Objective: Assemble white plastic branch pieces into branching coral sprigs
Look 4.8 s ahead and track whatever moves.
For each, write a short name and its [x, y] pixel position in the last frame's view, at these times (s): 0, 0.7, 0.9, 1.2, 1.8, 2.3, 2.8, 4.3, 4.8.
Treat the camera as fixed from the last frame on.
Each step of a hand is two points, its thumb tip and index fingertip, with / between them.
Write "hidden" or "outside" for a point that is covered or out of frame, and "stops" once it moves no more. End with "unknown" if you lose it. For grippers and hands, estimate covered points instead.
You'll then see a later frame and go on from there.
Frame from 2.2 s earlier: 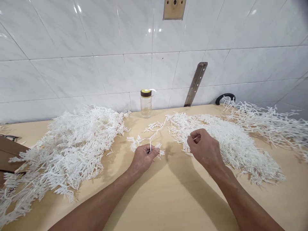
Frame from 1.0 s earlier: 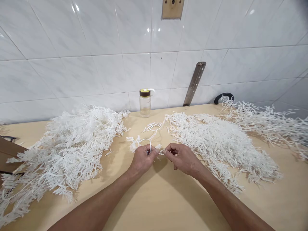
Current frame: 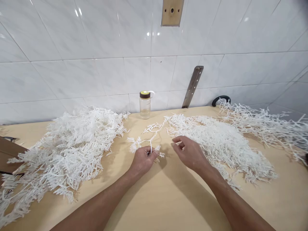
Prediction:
left hand: [160, 151]/[158, 157] [160, 152]/[159, 158] [160, 151]/[159, 158] [159, 150]/[157, 157] [158, 151]/[156, 156] [158, 148]/[158, 155] [161, 151]/[158, 158] [161, 157]/[161, 162] [160, 153]/[160, 159]
right hand: [176, 144]/[174, 142] [164, 153]/[163, 157] [164, 152]/[164, 157] [163, 152]/[162, 157] [164, 152]/[163, 157] [160, 154]/[161, 160] [167, 150]/[167, 154] [173, 149]/[172, 152] [182, 142]/[179, 142]

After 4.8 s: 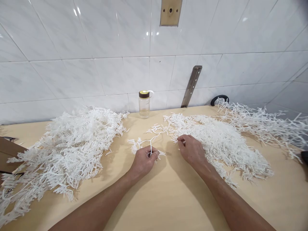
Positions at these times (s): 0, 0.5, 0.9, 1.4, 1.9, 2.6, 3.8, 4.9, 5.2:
left hand: [159, 152]/[159, 158] [159, 153]/[161, 156] [159, 154]/[161, 156] [159, 156]/[160, 160] [158, 151]/[159, 156] [158, 150]/[157, 155] [165, 156]/[163, 157] [160, 161]/[160, 159] [162, 161]/[163, 159]
right hand: [181, 141]/[177, 141] [162, 151]/[159, 152] [163, 152]/[160, 153] [168, 149]/[166, 152] [161, 153]/[159, 153] [180, 142]/[177, 140] [166, 141]/[167, 148] [160, 150]/[162, 156] [163, 145]/[167, 154]

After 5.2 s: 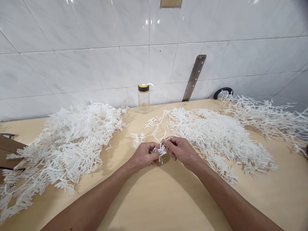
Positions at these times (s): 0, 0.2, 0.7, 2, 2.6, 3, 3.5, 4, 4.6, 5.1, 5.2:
white plastic branching sprig: [154, 137] [155, 137] [154, 137] [144, 136] stops
left hand: [162, 156]/[163, 154] [162, 154]/[163, 152] [160, 155]/[164, 154] [157, 141]/[152, 145] [155, 140]/[152, 145] [157, 141]/[156, 145] [161, 142]/[161, 150] [162, 143]/[160, 146] [161, 143]/[158, 148] [162, 145]/[161, 149] [162, 144]/[161, 149]
right hand: [163, 140]/[167, 149] [165, 137]/[167, 147] [162, 142]/[165, 149] [155, 149]/[158, 152] [161, 146]/[161, 146] [163, 144]/[162, 143] [162, 143]/[162, 141] [164, 143]/[161, 141] [165, 143]/[161, 145] [166, 146]/[161, 145] [165, 146]/[161, 145]

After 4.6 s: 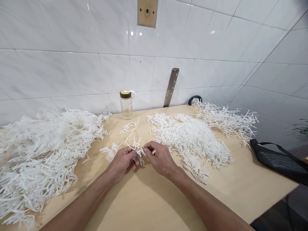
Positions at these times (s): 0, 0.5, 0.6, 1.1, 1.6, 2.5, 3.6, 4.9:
left hand: [142, 150]/[140, 155] [143, 152]/[143, 156] [143, 151]/[142, 157] [144, 153]/[139, 162] [142, 153]/[140, 160] [140, 150]/[139, 153] [146, 153]/[141, 161] [141, 152]/[139, 158]
right hand: [146, 149]/[143, 152] [147, 153]/[143, 152] [146, 153]/[143, 152] [147, 152]/[144, 152] [150, 147]/[148, 147] [144, 152]/[143, 156] [144, 154]/[144, 157] [146, 151]/[145, 150]

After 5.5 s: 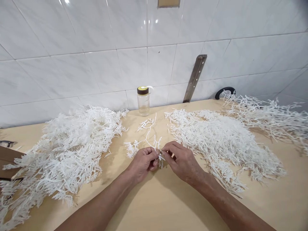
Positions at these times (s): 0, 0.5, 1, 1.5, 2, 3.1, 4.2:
white plastic branching sprig: [148, 141] [149, 140] [148, 136] [152, 133] [149, 135] [152, 135] [155, 135]
left hand: [163, 149]/[157, 158] [165, 150]/[156, 158] [161, 142]/[158, 151] [166, 139]/[161, 149] [162, 139]/[159, 149] [167, 142]/[161, 151] [168, 150]/[164, 152]
right hand: [165, 152]/[163, 154] [175, 144]/[174, 148] [167, 143]/[163, 147] [170, 141]/[168, 144] [165, 146]/[163, 149] [168, 148]/[167, 151] [168, 149]/[168, 155]

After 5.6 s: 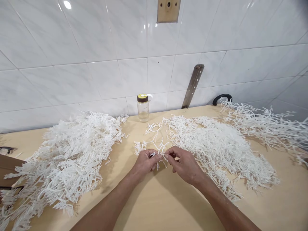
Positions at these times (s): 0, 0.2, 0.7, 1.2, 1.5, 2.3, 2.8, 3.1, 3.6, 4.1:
left hand: [165, 154]/[160, 160] [164, 154]/[160, 160] [164, 157]/[161, 162] [163, 156]/[159, 161] [161, 152]/[158, 159] [164, 152]/[159, 161] [165, 153]/[161, 160] [158, 147]/[162, 153] [162, 150]/[163, 157] [164, 158]/[161, 163]
right hand: [167, 155]/[165, 158] [166, 158]/[164, 159] [167, 158]/[165, 160] [178, 149]/[177, 151] [167, 154]/[165, 153] [166, 154]/[165, 157] [181, 148]/[180, 149] [169, 152]/[169, 156] [163, 156]/[164, 160] [167, 155]/[164, 156]

